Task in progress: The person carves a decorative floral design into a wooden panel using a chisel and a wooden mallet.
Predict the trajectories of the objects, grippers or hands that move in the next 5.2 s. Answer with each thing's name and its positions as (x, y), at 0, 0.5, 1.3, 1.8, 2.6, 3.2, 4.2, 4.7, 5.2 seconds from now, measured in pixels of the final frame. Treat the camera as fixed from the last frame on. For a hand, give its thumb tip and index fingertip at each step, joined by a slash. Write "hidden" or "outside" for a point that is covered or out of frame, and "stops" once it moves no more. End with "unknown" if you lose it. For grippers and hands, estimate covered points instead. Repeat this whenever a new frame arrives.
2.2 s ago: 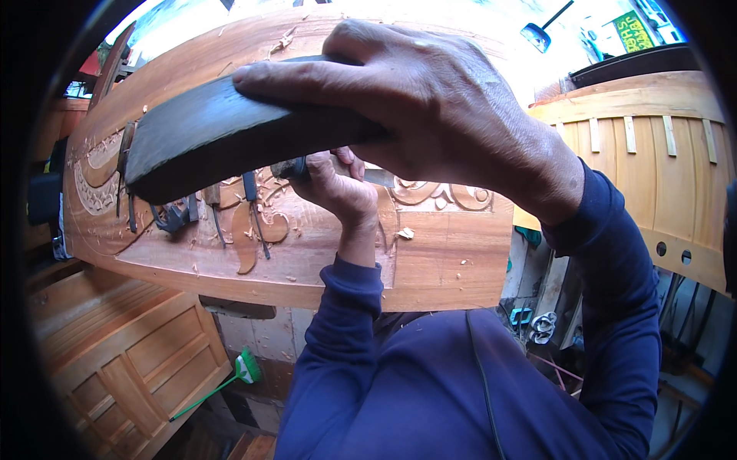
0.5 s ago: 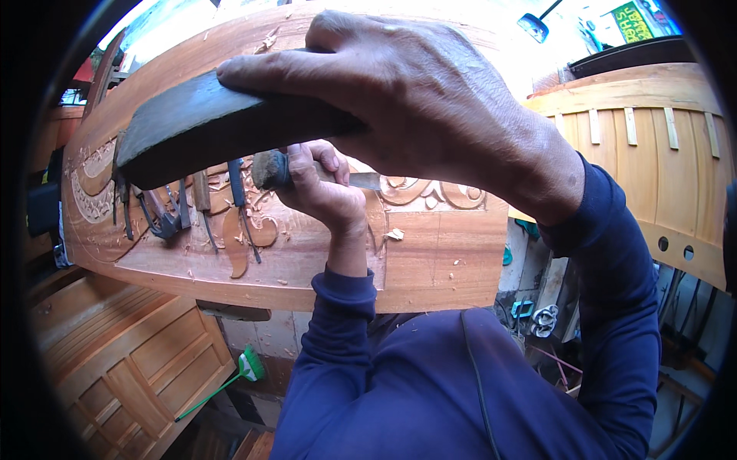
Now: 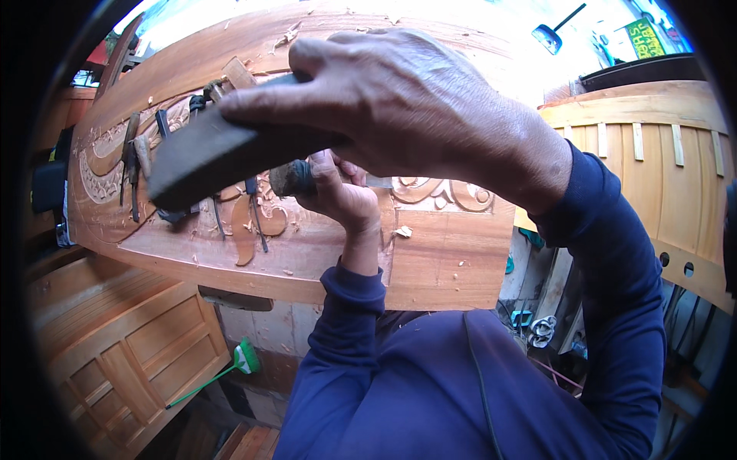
dark wooden block mallet: (259, 140) (290, 179) (283, 202) (295, 115) (302, 93) (338, 21) (561, 192) (520, 216) (558, 212)
wide flat chisel with wrapped handle end: (322, 177) (338, 189) (350, 211) (332, 172) (342, 156) (351, 112) (379, 201) (349, 212) (439, 220)
left hand: (313, 149)/(315, 144) (317, 162)/(302, 159) (307, 187)/(334, 179) (305, 148)/(336, 153) (332, 125)/(346, 133) (377, 97)/(377, 103) (395, 194)/(398, 170) (377, 205)/(353, 188) (461, 239)/(467, 201)
right hand: (322, 124)/(248, 119) (312, 152)/(252, 162) (318, 180)/(263, 184) (364, 129)/(301, 82) (371, 100)/(309, 54) (410, 52)/outside (513, 227)/(541, 198) (475, 249)/(488, 238) (493, 240)/(505, 235)

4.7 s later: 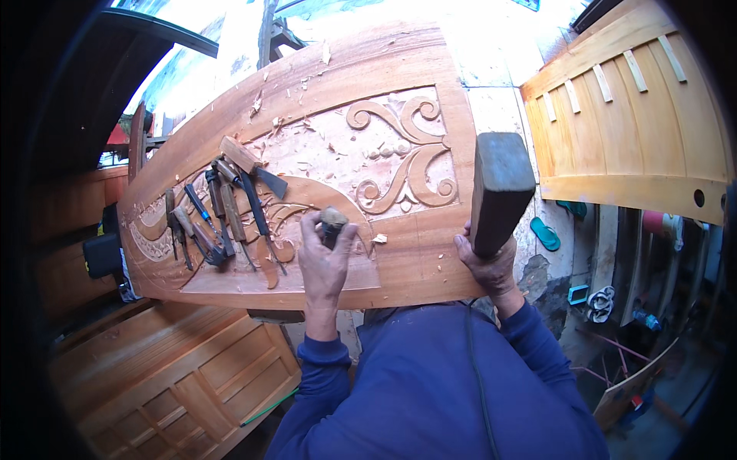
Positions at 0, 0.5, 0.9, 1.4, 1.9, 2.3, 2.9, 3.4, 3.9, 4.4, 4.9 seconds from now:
dark wooden block mallet: (500, 195) (535, 181) (544, 184) (593, 207) (597, 131) (559, 124) (538, 137) (548, 153) (533, 187) (521, 207) (549, 226)
wide flat chisel with wrapped handle end: (329, 233) (391, 225) (440, 262) (449, 200) (439, 170) (438, 171) (438, 180) (440, 185) (440, 199) (440, 204) (436, 212)
left hand: (349, 223)/(330, 213) (418, 236)/(409, 202) (478, 286)/(490, 246) (503, 208)/(490, 160) (490, 160)/(464, 124) (481, 164)/(462, 125) (479, 175)/(466, 136) (480, 187)/(471, 146) (479, 208)/(480, 166) (479, 198)/(473, 194) (478, 211)/(470, 206)
right hand: (461, 239)/(470, 226) (472, 227)/(484, 219) (480, 221)/(493, 215) (533, 225)/(562, 196) (560, 170)/(569, 148) (530, 178)/(544, 149) (519, 196)/(539, 158) (516, 209)/(540, 174) (509, 239)/(539, 203) (488, 256)/(530, 218) (495, 270)/(538, 243)

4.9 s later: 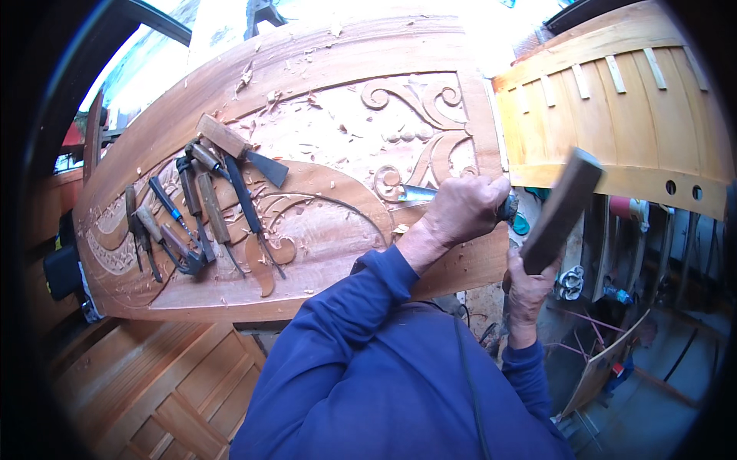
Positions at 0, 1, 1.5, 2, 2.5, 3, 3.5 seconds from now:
dark wooden block mallet: (560, 214) (534, 275) (480, 280) (412, 300) (459, 317) (565, 267) (593, 165)
wide flat chisel with wrapped handle end: (458, 200) (447, 225) (426, 233) (409, 237) (367, 244) (483, 212) (468, 162)
left hand: (500, 200)/(495, 195) (485, 247)/(478, 237) (458, 265)/(449, 252) (417, 280)/(416, 263) (409, 275)/(395, 264) (527, 230)/(535, 175) (507, 151)/(493, 103)
right hand: (511, 257)/(548, 230) (466, 292)/(504, 280) (453, 292)/(485, 292) (431, 308)/(448, 305) (430, 318)/(464, 312) (524, 285)/(560, 269) (558, 202)/(589, 173)

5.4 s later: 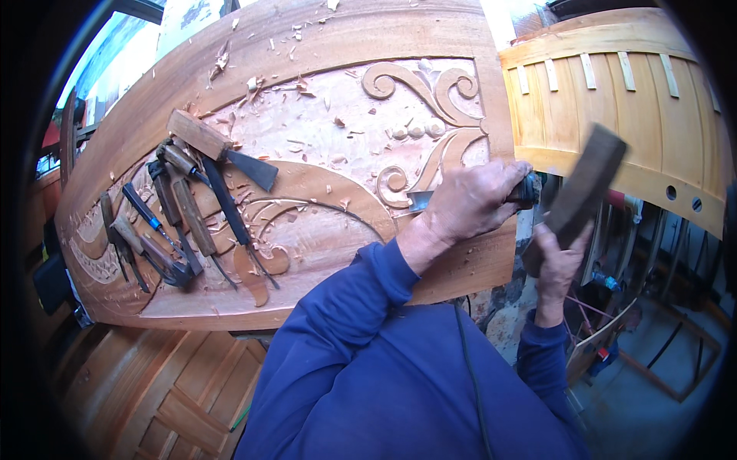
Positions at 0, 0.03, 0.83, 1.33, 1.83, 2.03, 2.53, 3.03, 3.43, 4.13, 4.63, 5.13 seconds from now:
dark wooden block mallet: (579, 193) (556, 195) (576, 246) (527, 249) (539, 295) (513, 270) (489, 288) (470, 343) (398, 311) (399, 331) (561, 289) (551, 216)
wide flat chisel with wrapped handle end: (476, 195) (476, 196) (470, 212) (460, 222) (453, 234) (447, 235) (440, 247) (420, 253) (406, 248) (360, 244) (488, 209) (485, 201)
left hand: (518, 203)/(525, 166) (517, 205)/(524, 171) (511, 211)/(510, 207) (506, 231)/(502, 226) (493, 252)/(488, 247) (483, 257)/(481, 252) (460, 268)/(473, 266) (435, 285)/(441, 278) (408, 288)/(413, 281) (386, 274)/(394, 268) (532, 242)/(534, 205) (532, 229)/(531, 183)
right hand: (534, 232)/(571, 199) (528, 236)/(565, 200) (517, 263)/(558, 243) (476, 281)/(522, 261) (470, 297)/(515, 288) (457, 293)/(505, 287) (466, 298)/(511, 300) (444, 307)/(472, 312) (418, 317)/(451, 310) (418, 332)/(451, 322) (509, 300)/(545, 293) (520, 252)/(556, 228)

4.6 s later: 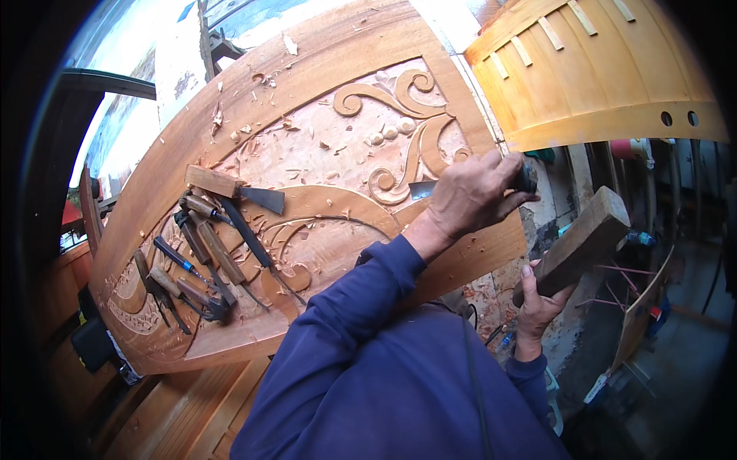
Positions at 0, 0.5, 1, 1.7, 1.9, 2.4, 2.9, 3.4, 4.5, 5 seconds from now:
dark wooden block mallet: (578, 244) (544, 175) (554, 166) (568, 191) (537, 195) (572, 233) (570, 239) (528, 246) (559, 284) (497, 281)
wide flat chisel with wrapped handle end: (476, 184) (469, 176) (465, 179) (463, 185) (458, 190) (450, 217) (456, 206) (440, 226) (451, 237) (435, 232)
left hand: (529, 202)/(517, 165) (522, 188)/(505, 145) (503, 184)/(504, 145) (505, 202)/(505, 161) (502, 211)/(503, 169) (491, 252)/(501, 213) (498, 242)/(498, 201) (463, 271)/(478, 232) (483, 246)/(475, 244) (469, 243)/(459, 240)
right hand: (528, 270)/(564, 253) (526, 219)/(554, 186) (521, 211)/(549, 172) (520, 223)/(559, 193) (505, 235)/(541, 201) (519, 254)/(564, 239) (514, 258)/(558, 241) (481, 279)/(524, 264) (499, 297)/(538, 263) (483, 285)/(523, 258)

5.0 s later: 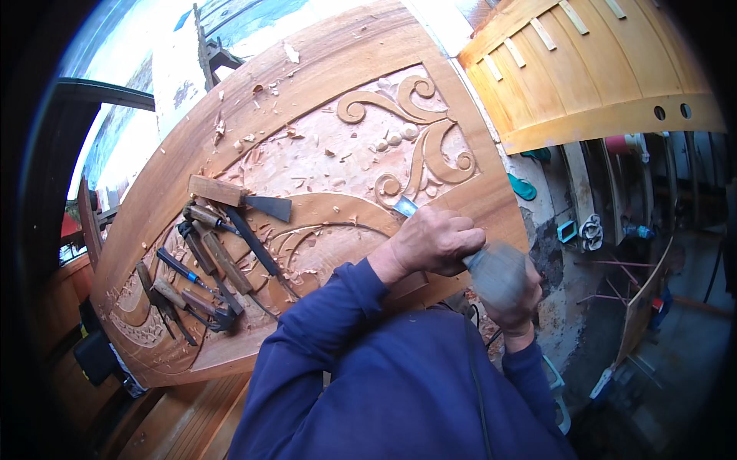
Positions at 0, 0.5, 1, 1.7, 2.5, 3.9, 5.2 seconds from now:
dark wooden block mallet: (502, 279) (487, 337) (459, 326) (558, 289) (523, 249) (463, 350) (452, 327)
wide flat chisel with wrapped handle end: (440, 235) (434, 242) (398, 249) (454, 220) (442, 229) (419, 249) (412, 261)
left hand: (474, 244)/(464, 242) (462, 262)/(449, 255) (444, 254)/(422, 256) (491, 215)/(472, 219) (472, 232)/(461, 230) (441, 273)/(430, 262) (437, 280)/(430, 273)
right hand: (489, 284)/(527, 256) (478, 284)/(510, 277) (477, 285)/(499, 276) (511, 274)/(541, 249) (472, 285)/(500, 265) (460, 296)/(487, 293) (460, 316)/(501, 294)

